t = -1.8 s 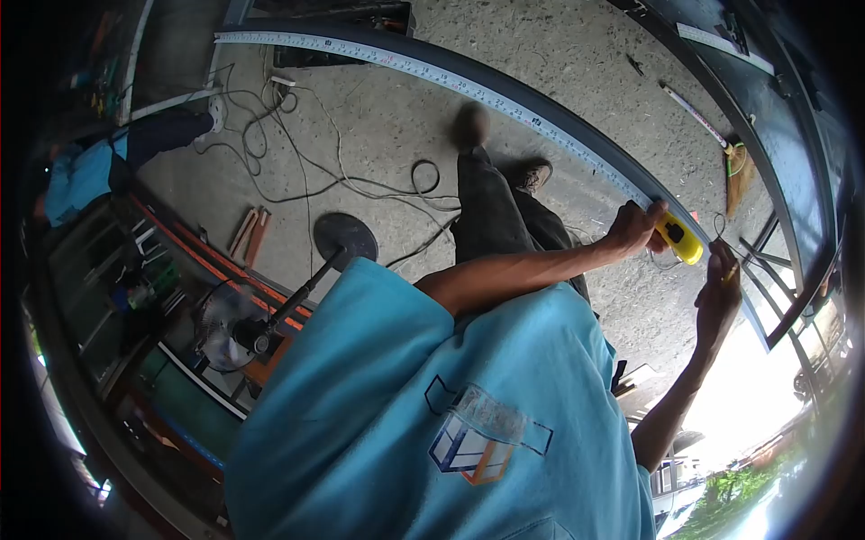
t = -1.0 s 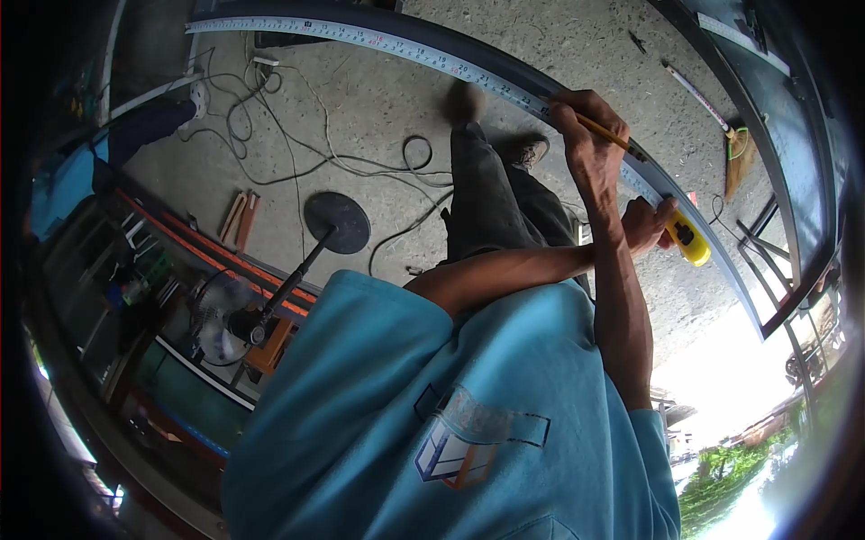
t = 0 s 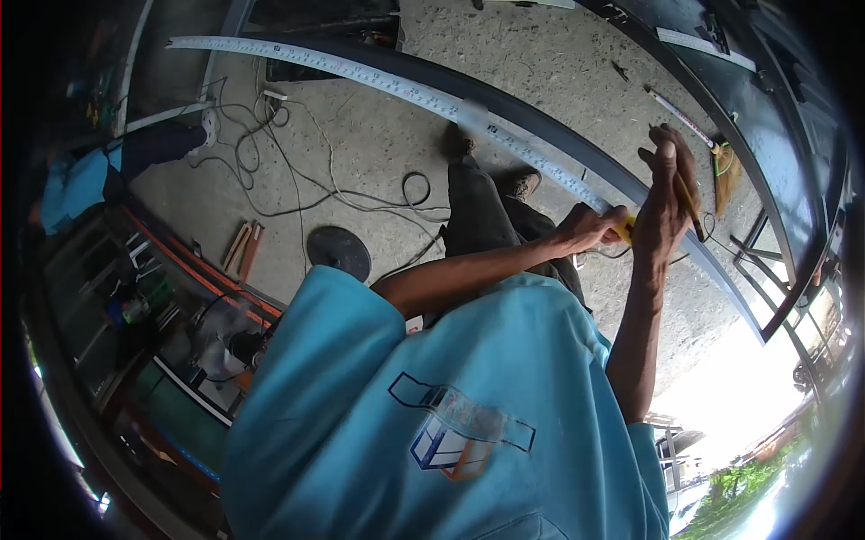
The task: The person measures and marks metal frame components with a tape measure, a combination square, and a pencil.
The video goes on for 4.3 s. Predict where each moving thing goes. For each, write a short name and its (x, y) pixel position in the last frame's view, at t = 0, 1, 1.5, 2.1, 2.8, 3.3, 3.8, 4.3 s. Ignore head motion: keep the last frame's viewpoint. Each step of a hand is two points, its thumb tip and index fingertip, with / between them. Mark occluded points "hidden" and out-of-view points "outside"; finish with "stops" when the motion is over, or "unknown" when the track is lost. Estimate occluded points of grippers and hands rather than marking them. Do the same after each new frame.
yellow tape measure: (626, 227) (359, 218) (410, 16) hidden hidden hidden hidden hidden
yellow pencil: (688, 202) (612, 209) (608, 191) (542, 170) (522, 163) (526, 174) (551, 152) (539, 155)
left hand: (616, 208)/(616, 221) (327, 182)/(343, 191) (444, 5)/outside (489, 115)/(531, 68) (467, 108)/(519, 101) stops
right hand: (664, 146)/(655, 132) (615, 172)/(587, 152) (591, 154)/(577, 143) (533, 146)/(532, 133) (523, 140)/(528, 130) (526, 144)/(530, 136) (537, 131)/(537, 125) (522, 132)/(521, 124)

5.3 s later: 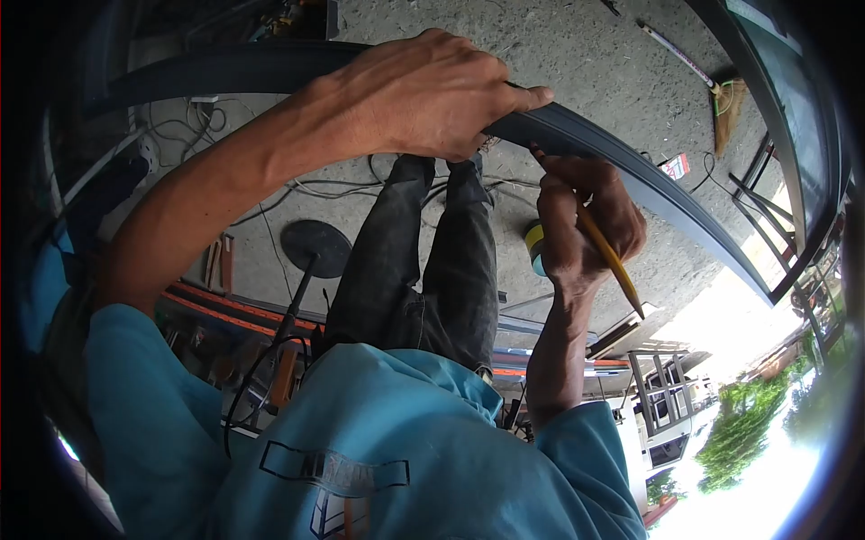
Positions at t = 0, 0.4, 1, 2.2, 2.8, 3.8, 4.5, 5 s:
yellow pencil: (595, 235) (631, 209) (612, 222) hidden (700, 195) (586, 235) (631, 241) (633, 238)
left hand: (460, 110)/(534, 93) (466, 111)/(537, 94) (468, 136)/(537, 98) (460, 129)/(543, 99) (497, 156)/(531, 94) (507, 195)/(505, 242) (450, 123)/(458, 85) (430, 110)/(456, 87)
right hand: (562, 178)/(559, 160) (604, 165)/(602, 151) (567, 185)/(587, 179) (797, 142)/(794, 150) (696, 177)/(672, 157) (590, 229)/(560, 214) (579, 185)/(585, 181) (577, 176)/(587, 178)

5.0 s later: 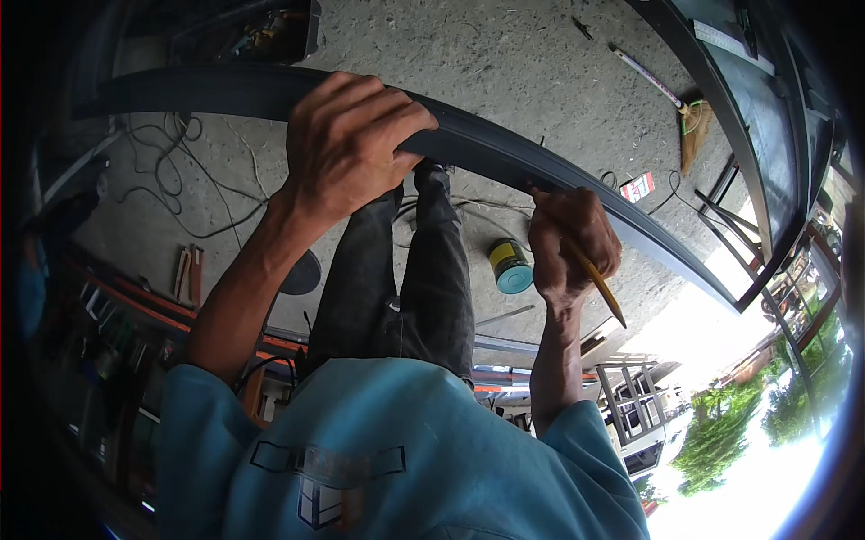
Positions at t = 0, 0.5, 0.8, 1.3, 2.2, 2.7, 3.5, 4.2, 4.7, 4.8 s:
yellow pencil: (584, 261) (587, 247) (577, 247) (562, 247) (573, 242) (555, 256) (527, 315) (642, 294) (667, 298) (676, 298)
combination square: (735, 46) (735, 46) (735, 46) (735, 46) (735, 46) (735, 46) (735, 46) (726, 40) (655, 16) (655, 16)
left hand: (400, 142)/(425, 122) (408, 141)/(422, 125) (408, 141)/(422, 125) (398, 143)/(423, 123) (397, 143)/(422, 122) (399, 145)/(425, 123) (457, 185)/(424, 129) (760, 77)/(759, 45) (789, 96)/(801, 90) (774, 90)/(784, 85)
right hand: (533, 205)/(540, 208) (537, 198)/(544, 195) (540, 200)/(545, 192) (519, 197)/(520, 186) (522, 195)/(526, 183) (510, 214)/(513, 204) (508, 319)/(506, 312) (644, 304)/(644, 288) (663, 308)/(654, 305) (674, 308)/(666, 304)

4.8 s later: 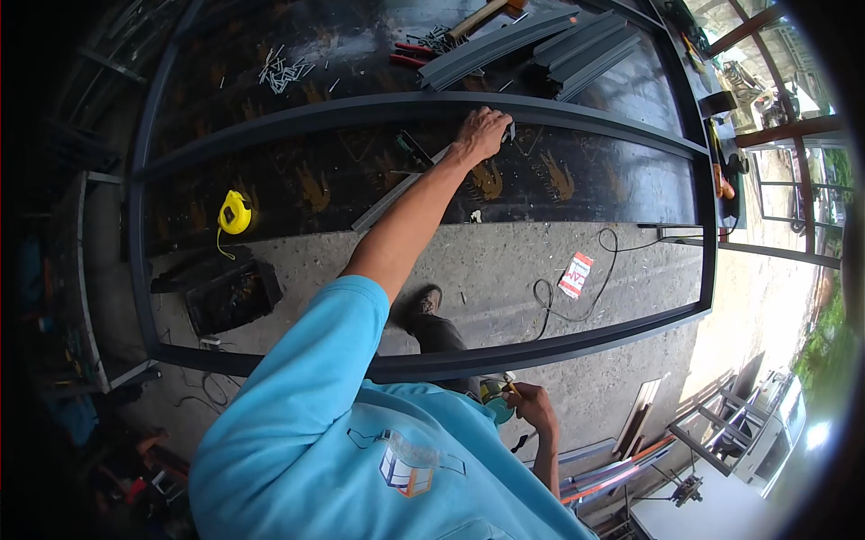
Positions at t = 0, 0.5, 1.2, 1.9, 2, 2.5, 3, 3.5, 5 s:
yellow pencil: (511, 386) (362, 408) (328, 400) (326, 393) (326, 393) (325, 395) (320, 393) (318, 396) (314, 412)
small grey aluminium profile offcut: (508, 131) (341, 407) (323, 381) (318, 383) (317, 384) (310, 385) (307, 387) (304, 389) (317, 391)
left hand: (498, 141)/(505, 120) (339, 414)/(337, 399) (285, 363)/(300, 362) (310, 406)/(307, 390) (306, 407)/(306, 390) (291, 408)/(297, 388) (286, 410)/(296, 388) (276, 410)/(292, 387) (292, 395)/(295, 373)
right hand: (508, 396)/(506, 395) (336, 417)/(344, 399) (318, 394)/(324, 389) (316, 386)/(323, 387) (316, 384)/(323, 386) (315, 385)/(321, 386) (312, 385)/(315, 382) (310, 385)/(314, 383) (316, 396)/(324, 385)

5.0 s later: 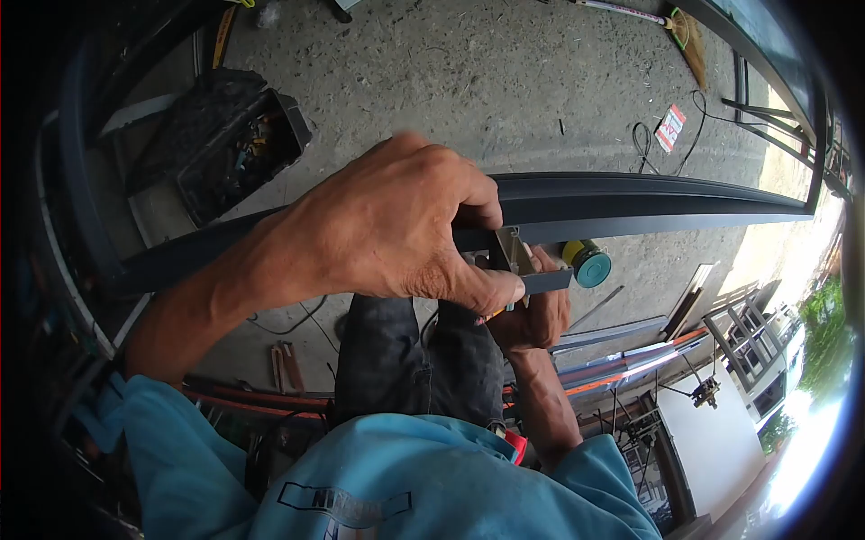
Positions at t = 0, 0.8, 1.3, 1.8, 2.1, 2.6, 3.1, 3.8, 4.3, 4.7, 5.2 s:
yellow pencil: (492, 315) (570, 339) (554, 321) (543, 317) (578, 382) (547, 394) (545, 322) (523, 307) (569, 335) (567, 323) (553, 306)
small grey aluminium profile offcut: (524, 263) (514, 256) (514, 265) (498, 254) (388, 130) (459, 211) (508, 255) (528, 264) (504, 268) (505, 268) (516, 255)
left hand: (483, 291)/(466, 220) (485, 280)/(470, 216) (495, 269)/(480, 215) (459, 206)/(428, 157) (396, 127)/(390, 92) (466, 234)/(438, 176) (492, 268)/(473, 209) (502, 293)/(476, 220) (516, 287)/(482, 235) (513, 279)/(478, 224) (524, 278)/(492, 207)
right hand: (484, 274)/(521, 245) (548, 304)/(553, 286) (533, 295)/(550, 291) (544, 334)/(546, 312) (586, 379)/(583, 364) (553, 380)/(545, 369) (490, 310)/(556, 262) (486, 273)/(520, 252) (556, 312)/(541, 278) (545, 310)/(556, 283) (530, 296)/(543, 278)

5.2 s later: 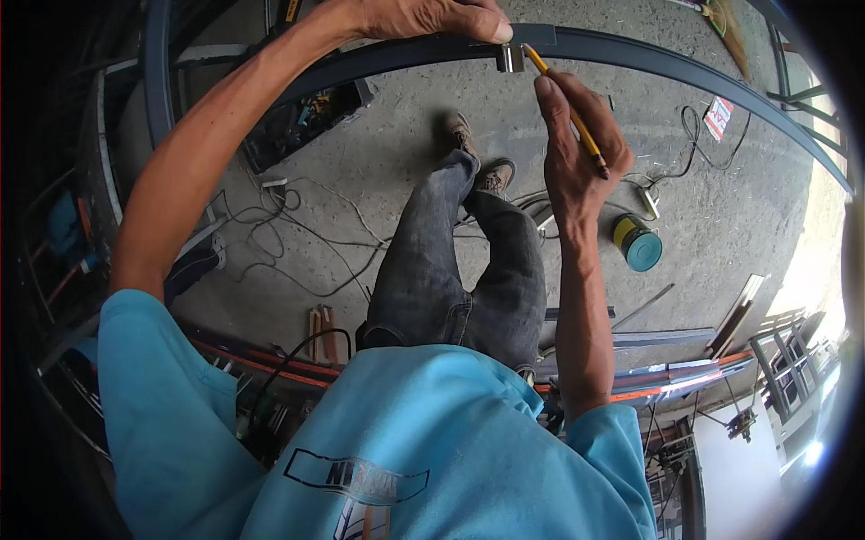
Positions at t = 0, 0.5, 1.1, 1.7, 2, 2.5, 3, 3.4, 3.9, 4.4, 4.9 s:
yellow pencil: (569, 112) hidden hidden hidden (488, 97) (628, 171) (678, 47) (553, 158) (531, 155) (590, 96) (554, 90)
small grey aluminium profile offcut: (518, 47) (515, 53) (587, 103) (638, 150) (470, 35) hidden hidden hidden hidden hidden hidden
combination square: hidden hidden hidden hidden hidden hidden outside (476, 46) (478, 90) stops
right hand: (541, 95)/(552, 81) (527, 193)/(551, 201) unknown

